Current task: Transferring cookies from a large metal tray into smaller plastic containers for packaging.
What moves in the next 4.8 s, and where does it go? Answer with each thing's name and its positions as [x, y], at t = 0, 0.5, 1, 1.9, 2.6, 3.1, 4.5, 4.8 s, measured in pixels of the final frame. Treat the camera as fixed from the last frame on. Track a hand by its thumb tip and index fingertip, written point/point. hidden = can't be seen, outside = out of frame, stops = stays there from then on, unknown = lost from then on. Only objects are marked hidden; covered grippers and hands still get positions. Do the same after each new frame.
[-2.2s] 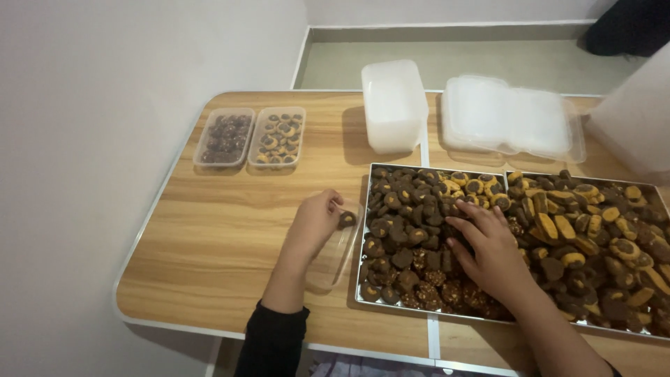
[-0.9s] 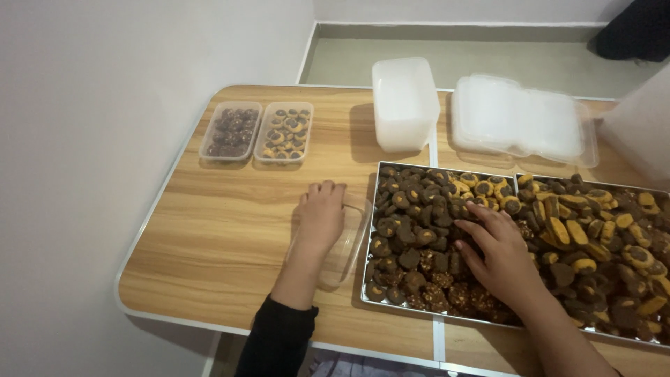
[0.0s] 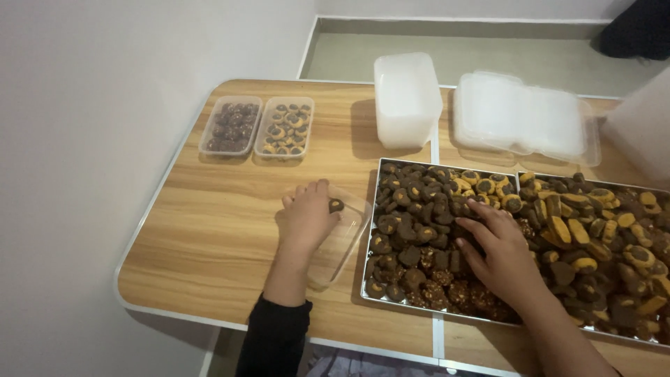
clear plastic container: [328, 237] [326, 235] [314, 232] [319, 226] stops
dark cookie with orange center: [335, 205] [331, 203] [327, 204] [353, 208] stops
dark cookie with orange center: hidden hidden hidden [385, 224] [386, 227] [363, 219] [350, 226] [353, 223]
left hand: [335, 220]/[322, 186] [335, 212]/[322, 186] [296, 216]/[299, 207] [327, 200]/[341, 185] [390, 242]/[394, 222] [364, 231]/[360, 223] [357, 238]/[358, 190] [358, 233]/[358, 190]

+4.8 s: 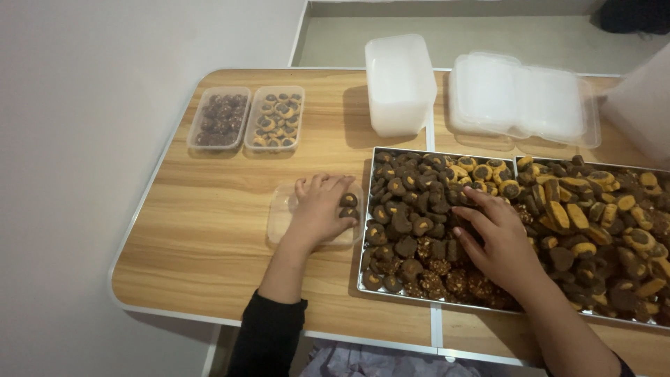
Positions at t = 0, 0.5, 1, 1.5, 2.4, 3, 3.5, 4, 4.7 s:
dark cookie with orange center: hidden hidden hidden hidden hidden hidden hidden [346, 196] [345, 227]
left hand: [354, 224]/[353, 180] [335, 205]/[338, 195] [336, 207]/[336, 201] [340, 207]/[333, 204] [348, 224]/[337, 220] [363, 217]/[354, 207] [396, 233]/[404, 219] [349, 199]/[356, 190] [341, 234]/[343, 208]

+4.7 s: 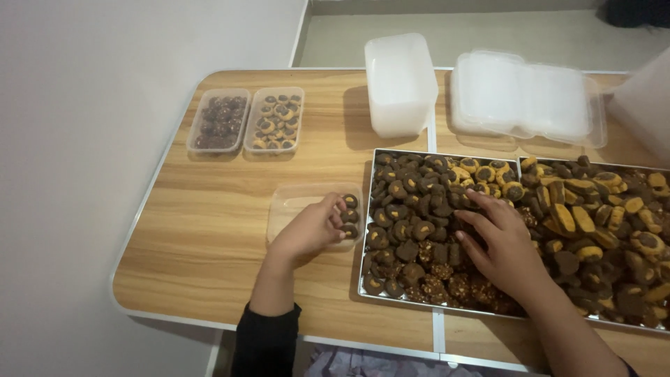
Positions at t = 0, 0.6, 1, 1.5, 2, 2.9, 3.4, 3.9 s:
left hand: [344, 238]/[345, 212] [345, 238]/[339, 220] [344, 243]/[338, 225] [346, 243]/[339, 225] [350, 235]/[339, 223] [352, 267]/[328, 287] unknown

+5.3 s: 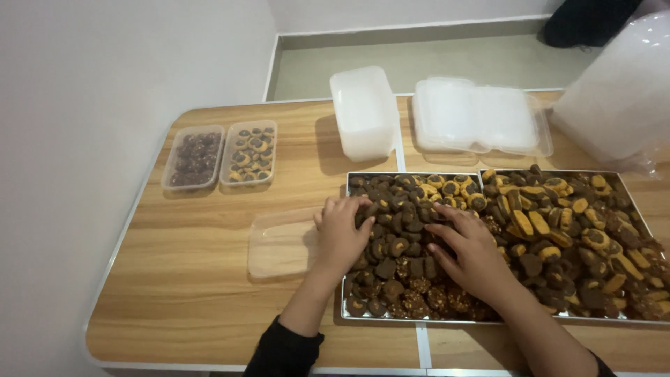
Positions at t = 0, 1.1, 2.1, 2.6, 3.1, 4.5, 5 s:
brown cookie with orange center: [365, 212] [306, 226] stops
left hand: [374, 221]/[369, 203] [301, 227]/[304, 217] [301, 234]/[302, 228] [300, 230]/[300, 227] [306, 228]/[300, 225] [367, 241]/[367, 233] [369, 238]/[362, 238]

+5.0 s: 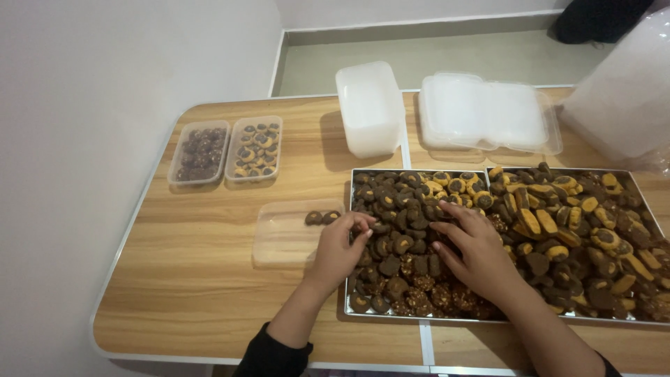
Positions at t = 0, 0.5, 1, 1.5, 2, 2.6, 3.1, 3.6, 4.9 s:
dark cookie with orange center: hidden hidden hidden [366, 236] [311, 215] [313, 227] stops
left hand: [373, 234]/[366, 234] [357, 232]/[354, 225] [363, 243]/[365, 230] [365, 249]/[373, 227] [314, 218]/[324, 206] [313, 235]/[317, 224] [312, 238]/[312, 229] [310, 245]/[304, 231] [314, 230]/[308, 224]

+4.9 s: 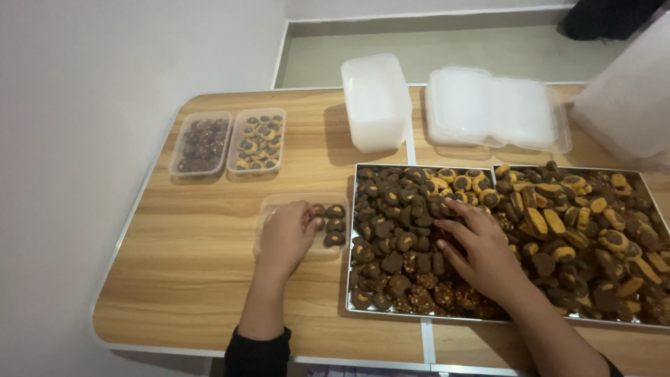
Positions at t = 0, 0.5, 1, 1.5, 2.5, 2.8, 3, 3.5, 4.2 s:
dark cookie with orange center: [362, 251] [362, 251] [363, 250] [316, 221] [317, 243] [317, 247] [315, 248] [316, 242] [315, 240]
left hand: [317, 225]/[311, 219] [368, 250]/[365, 230] [365, 268]/[360, 243] [323, 238]/[323, 215] [315, 256]/[315, 237] [314, 259]/[309, 241] [315, 260]/[306, 246] [313, 252]/[304, 243] [312, 254]/[304, 238]

